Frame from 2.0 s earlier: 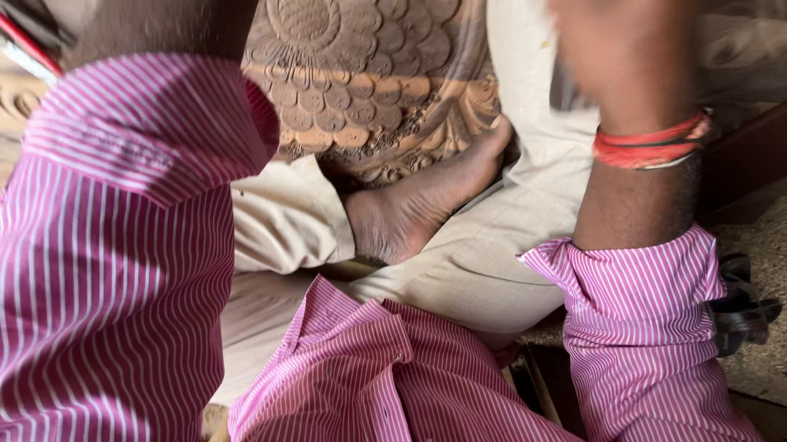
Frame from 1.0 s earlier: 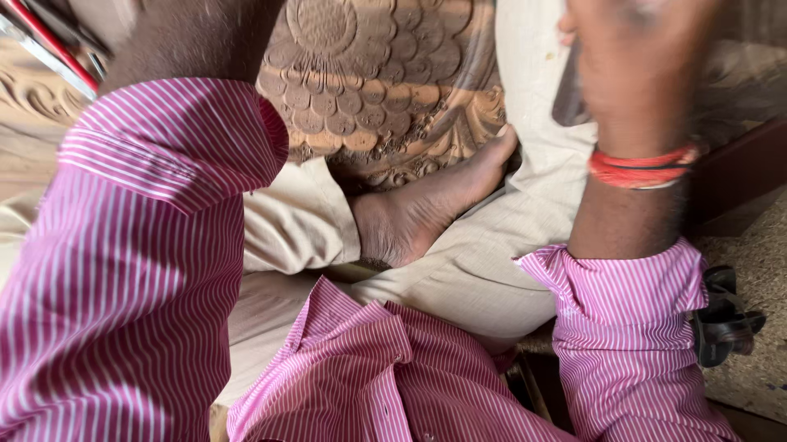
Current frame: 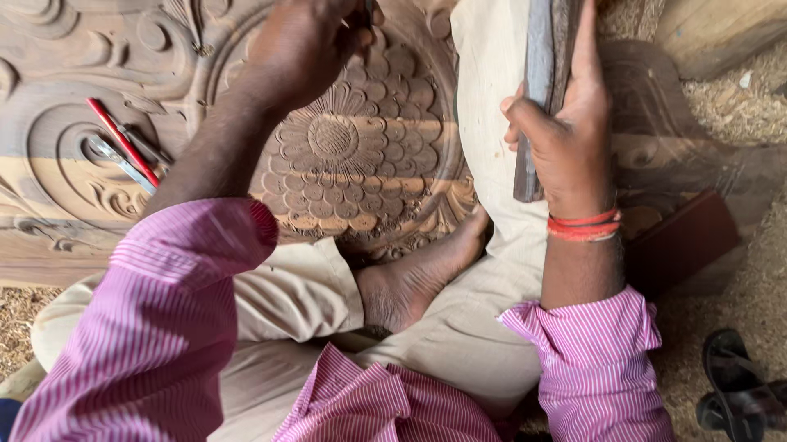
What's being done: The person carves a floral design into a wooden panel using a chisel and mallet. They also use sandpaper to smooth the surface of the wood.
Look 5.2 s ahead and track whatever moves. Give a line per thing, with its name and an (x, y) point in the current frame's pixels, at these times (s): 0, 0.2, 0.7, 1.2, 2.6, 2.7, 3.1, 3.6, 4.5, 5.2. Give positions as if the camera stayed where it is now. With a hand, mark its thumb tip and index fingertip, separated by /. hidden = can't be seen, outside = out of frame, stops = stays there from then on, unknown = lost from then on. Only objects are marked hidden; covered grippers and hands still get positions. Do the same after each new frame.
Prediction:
wooden stick mallet: (550, 43) (547, 44) (545, 54) (509, 32) (536, 25) (482, 35) (482, 38) (504, 43) (432, 27) (428, 36)
thin metal carving chisel: (369, 25) (384, 37) (383, 38) (387, 44) (388, 44) (392, 45) (396, 43) (393, 50) (338, 145) (310, 59)
left hand: (368, 35)/(373, 29) (384, 37)/(382, 20) (383, 26)/(379, 25) (389, 36)/(386, 23) (394, 37)/(395, 31) (395, 40)/(394, 32) (397, 46)/(394, 41) (393, 50)/(390, 46) (335, 158)/(329, 144) (328, 84)/(318, 75)
right hand: (512, 102)/outside (510, 103)/outside (506, 102)/outside (474, 81)/outside (497, 50)/(513, 9) (495, 80)/(506, 5) (492, 92)/(508, 4) (485, 86)/outside (428, 114)/(484, 20) (421, 111)/(451, 69)

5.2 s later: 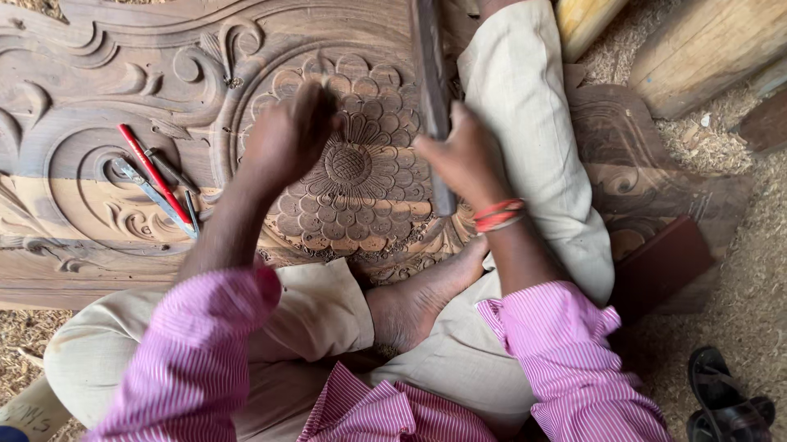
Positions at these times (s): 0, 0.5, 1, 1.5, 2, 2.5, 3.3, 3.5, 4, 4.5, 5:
wooden stick mallet: (432, 76) (457, 77) (489, 50) (490, 38) (476, 40) (505, 34) (417, 20) outside (414, 16) (418, 23) outside
thin metal carving chisel: (326, 93) (374, 70) (373, 63) (375, 64) (380, 53) (374, 48) (372, 54) (371, 41) (372, 55) (370, 56) (320, 32)
left hand: (341, 115)/(332, 107) (372, 53)/(371, 45) (368, 58)/(370, 48) (373, 62)/(370, 50) (372, 56)/(373, 41) (369, 56)/(367, 37) (364, 63)/(362, 59) (364, 65)/(362, 57) (364, 62)/(361, 59) (365, 70)/(363, 61) (326, 50)/(318, 42)
right hand: (424, 141)/(451, 105) (444, 109)/(450, 96) (457, 79)/(487, 29) (448, 60)/(464, 31) (451, 43)/(462, 26) (465, 74)/(481, 17) (458, 96)/outside (460, 101)/outside (465, 108)/outside (472, 116)/(473, 7) (451, 101)/outside

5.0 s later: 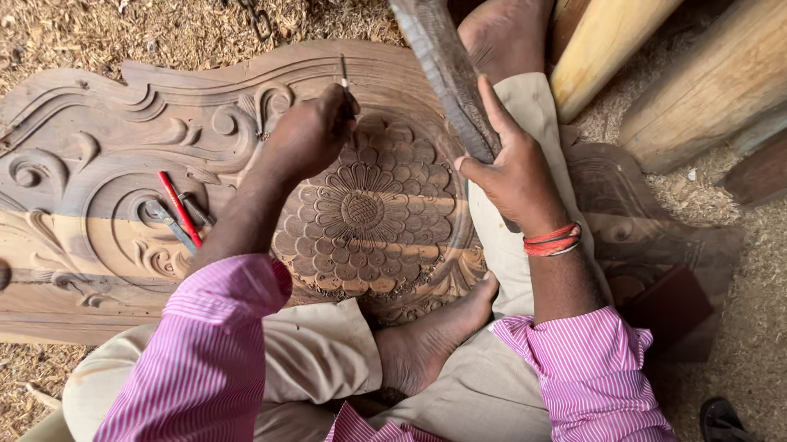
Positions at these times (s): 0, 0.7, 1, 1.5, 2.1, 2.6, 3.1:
wooden stick mallet: (450, 80) (436, 84) (426, 65) (402, 76) (386, 69) (429, 55) (409, 62)
left hand: (352, 115)/(346, 109) (355, 120)/(347, 108) (356, 124)/(348, 114) (361, 130)/(351, 110) stops
right hand: (461, 161)/(481, 72) (435, 158)/(467, 73) (418, 127)/(454, 37) (429, 135)/(432, 47) (425, 127)/(434, 36) (437, 121)/(457, 26) (438, 148)/(445, 60)

